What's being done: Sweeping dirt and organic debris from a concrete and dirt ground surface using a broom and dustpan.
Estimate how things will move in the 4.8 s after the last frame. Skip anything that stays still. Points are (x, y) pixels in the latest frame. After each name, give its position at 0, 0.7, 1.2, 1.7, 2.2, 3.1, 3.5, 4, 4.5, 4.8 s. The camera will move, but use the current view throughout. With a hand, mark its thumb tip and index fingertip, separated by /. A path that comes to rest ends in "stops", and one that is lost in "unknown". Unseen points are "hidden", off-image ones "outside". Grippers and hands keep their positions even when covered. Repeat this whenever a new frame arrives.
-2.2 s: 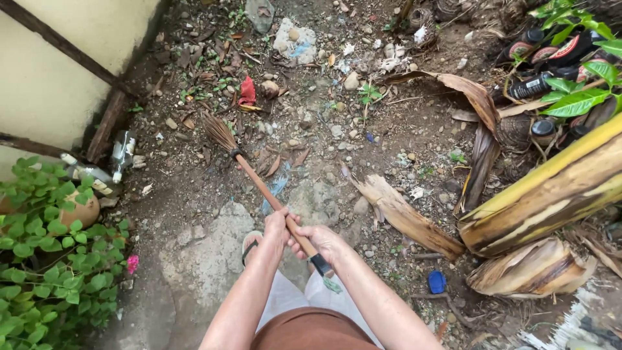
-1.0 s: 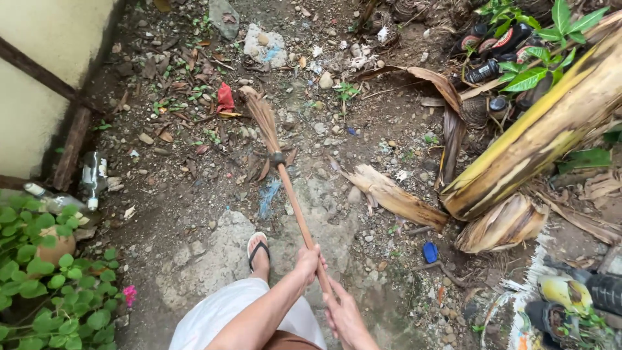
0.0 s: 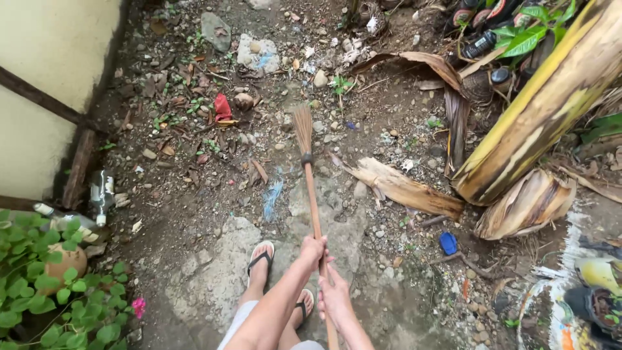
stick broom with wooden handle: (314, 206) (296, 189) (272, 196) (299, 260) (310, 234) (323, 192) (281, 188) (266, 187) (262, 160) (253, 149)
left hand: (326, 235)/(324, 237) (313, 226)/(312, 230) (306, 242)/(303, 245) (332, 300)/(326, 300) (329, 264)/(327, 267) (331, 207)/(327, 206) (294, 211)/(293, 215) (282, 203)/(281, 206) (279, 195)/(275, 196) (272, 173)/(268, 177)
right hand: (321, 278)/(327, 262) (310, 265)/(315, 250) (316, 289)/(316, 272) (342, 348)/(340, 329) (337, 322)/(337, 299) (330, 242)/(329, 230) (295, 243)/(296, 229) (278, 229)/(280, 220) (274, 225)/(277, 213) (268, 188)/(266, 183)

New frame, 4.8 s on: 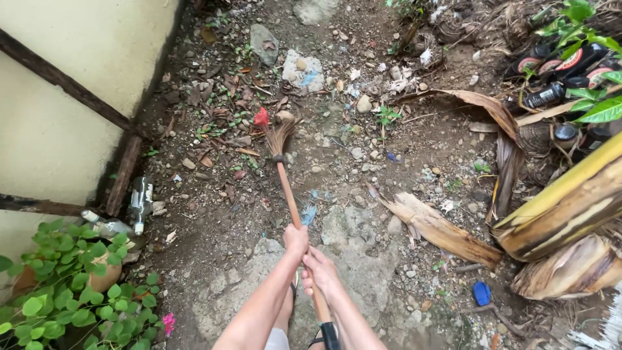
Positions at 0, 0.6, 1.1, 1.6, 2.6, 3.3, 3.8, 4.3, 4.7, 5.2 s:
stick broom with wooden handle: (292, 204) (278, 204) (268, 229) (285, 213) (261, 219) (326, 255) (327, 223) (327, 217) (299, 192) (288, 208)
left hand: (307, 226)/(302, 230) (298, 242)/(294, 242) (291, 256)/(286, 258) (302, 244)/(298, 245) (305, 241)/(302, 244) (372, 257)/(368, 262) (381, 244)/(374, 246) (369, 231)/(365, 235) (343, 211)/(339, 214) (317, 218)/(316, 222)
right hand: (305, 256)/(303, 247) (304, 290)/(304, 271) (293, 298)/(294, 282) (300, 285)/(302, 269) (322, 276)/(316, 261) (423, 309)/(402, 282) (431, 292)/(412, 263) (410, 283)/(392, 256) (383, 256)/(371, 228) (346, 256)/(334, 234)

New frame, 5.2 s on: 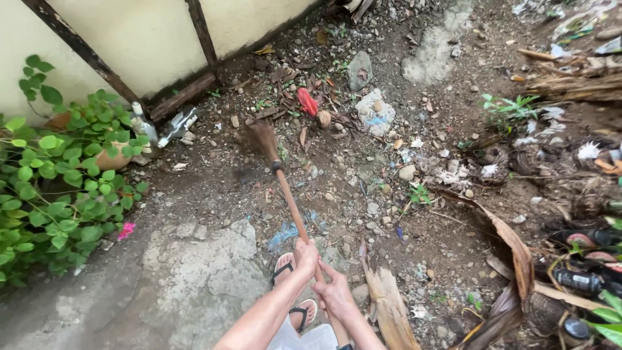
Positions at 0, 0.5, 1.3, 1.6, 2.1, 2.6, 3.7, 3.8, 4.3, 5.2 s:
stick broom with wooden handle: (294, 212) (334, 206) (337, 213) (365, 248) (359, 266) (333, 294) (248, 326) (238, 327) (275, 342) (293, 298)
left hand: (312, 237)/(309, 240) (348, 245)/(341, 245) (352, 257)/(348, 257) (377, 288)/(367, 281) (370, 300)/(366, 302) (335, 316)/(331, 317) (262, 333)/(260, 339) (253, 334)/(251, 338) outside (301, 306)/(299, 309)
right hand: (314, 287)/(316, 261) (342, 291)/(350, 267) (347, 313)/(355, 283) (370, 348)/(379, 320) outside outside outside outside outside outside

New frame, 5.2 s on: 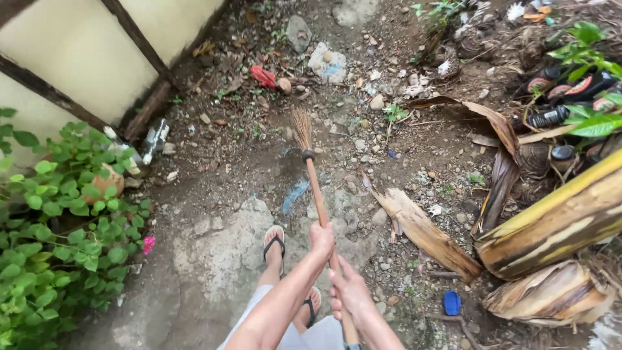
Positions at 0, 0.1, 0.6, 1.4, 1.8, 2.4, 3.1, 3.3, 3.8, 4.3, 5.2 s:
stick broom with wooden handle: (320, 204) (300, 197) (291, 154) (370, 98) (368, 85) (370, 100) (326, 81) (324, 74) (309, 102) (357, 49) (361, 86)
red plastic bag: (263, 77) (263, 77) (263, 77) (263, 77) (263, 77) (263, 77) (263, 77) (263, 77) (263, 77) outside outside
small brown coconut: (284, 86) (284, 86) (284, 86) (284, 86) (284, 86) (284, 86) (284, 86) (284, 86) (284, 86) outside outside
left hand: (330, 219)/(329, 223) (312, 216)/(310, 220) (311, 186)/(309, 189) (377, 127)/(373, 123) (378, 116)/(371, 113) (385, 129)/(375, 125) (344, 109)/(335, 106) (345, 105)/(331, 101) (348, 129)/(337, 132) (372, 79)/(361, 78) (385, 117)/(373, 118)
right hand: (331, 270)/(336, 254) (309, 260)/(321, 241) (312, 234)/(319, 207) (373, 138)/(380, 127) (383, 128)/(388, 120) (382, 148)/(385, 140) (347, 115)/(348, 109) (348, 123)/(349, 114) (365, 148)/(360, 136) (376, 90)/(376, 77) (393, 141)/(393, 129)

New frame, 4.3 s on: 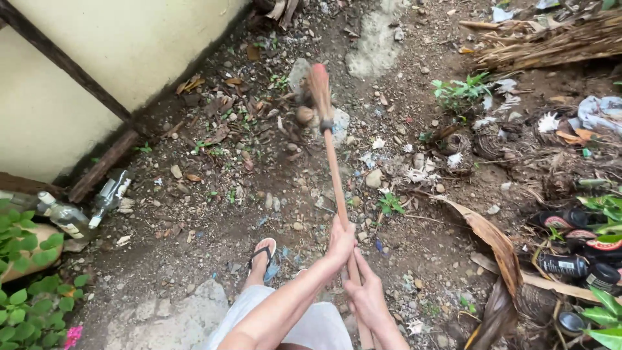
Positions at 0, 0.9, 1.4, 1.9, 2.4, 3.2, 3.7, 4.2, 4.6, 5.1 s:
stick broom with wooden handle: (338, 190) (339, 222) (312, 235) (319, 200) (331, 187) (363, 212) (309, 195) (305, 219) (303, 211) (332, 222)
red plastic bag: (318, 72) (348, 68) stops
small brown coconut: (304, 116) (331, 87) stops
left hand: (352, 224)/(341, 213) (362, 273)/(348, 263) (333, 263)/(326, 262) (339, 244)/(329, 231) (341, 220)/(335, 212) (370, 267)/(355, 247) (320, 229)/(309, 221) (317, 256)/(308, 249) (322, 264)/(304, 249) (345, 268)/(331, 255)
right hand: (346, 286)/(354, 249) (360, 339)/(367, 304) (339, 316)/(342, 285) (336, 291)/(342, 259) (331, 256)/(336, 231) (355, 304)/(368, 279) (311, 266)/(315, 240) (311, 292)/(315, 264) (318, 310)/(322, 276) (338, 305)/(343, 277)

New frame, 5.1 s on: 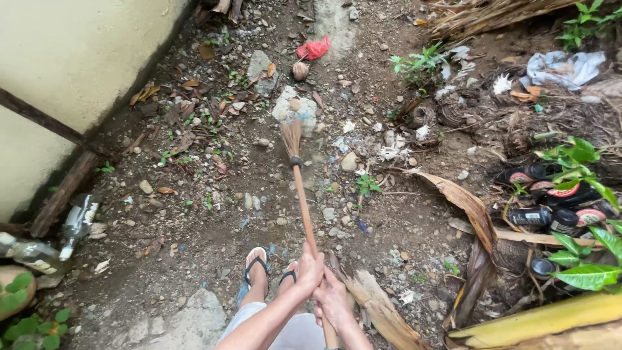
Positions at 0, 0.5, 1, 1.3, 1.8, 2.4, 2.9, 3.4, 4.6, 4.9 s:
stick broom with wooden handle: (304, 210) (239, 207) (244, 178) (231, 206) (251, 168) (258, 152) (233, 202) (253, 174) (243, 187) (225, 198)
left hand: (323, 253)/(309, 243) (291, 249)/(269, 247) (282, 223)/(261, 216) (282, 237)/(263, 235) (284, 210)/(266, 203) (282, 183)/(269, 174) (255, 219)/(249, 219) (274, 204)/(258, 194) (271, 223)/(257, 214) (255, 212)/(242, 210)
right hand: (315, 291)/(318, 263) (298, 289)/(291, 260) (273, 264)/(275, 237) (277, 274)/(274, 247) (278, 250)/(282, 220) (263, 223)/(268, 196) (241, 248)/(240, 231) (260, 241)/(263, 214) (262, 263)/(262, 232) (254, 242)/(248, 221)

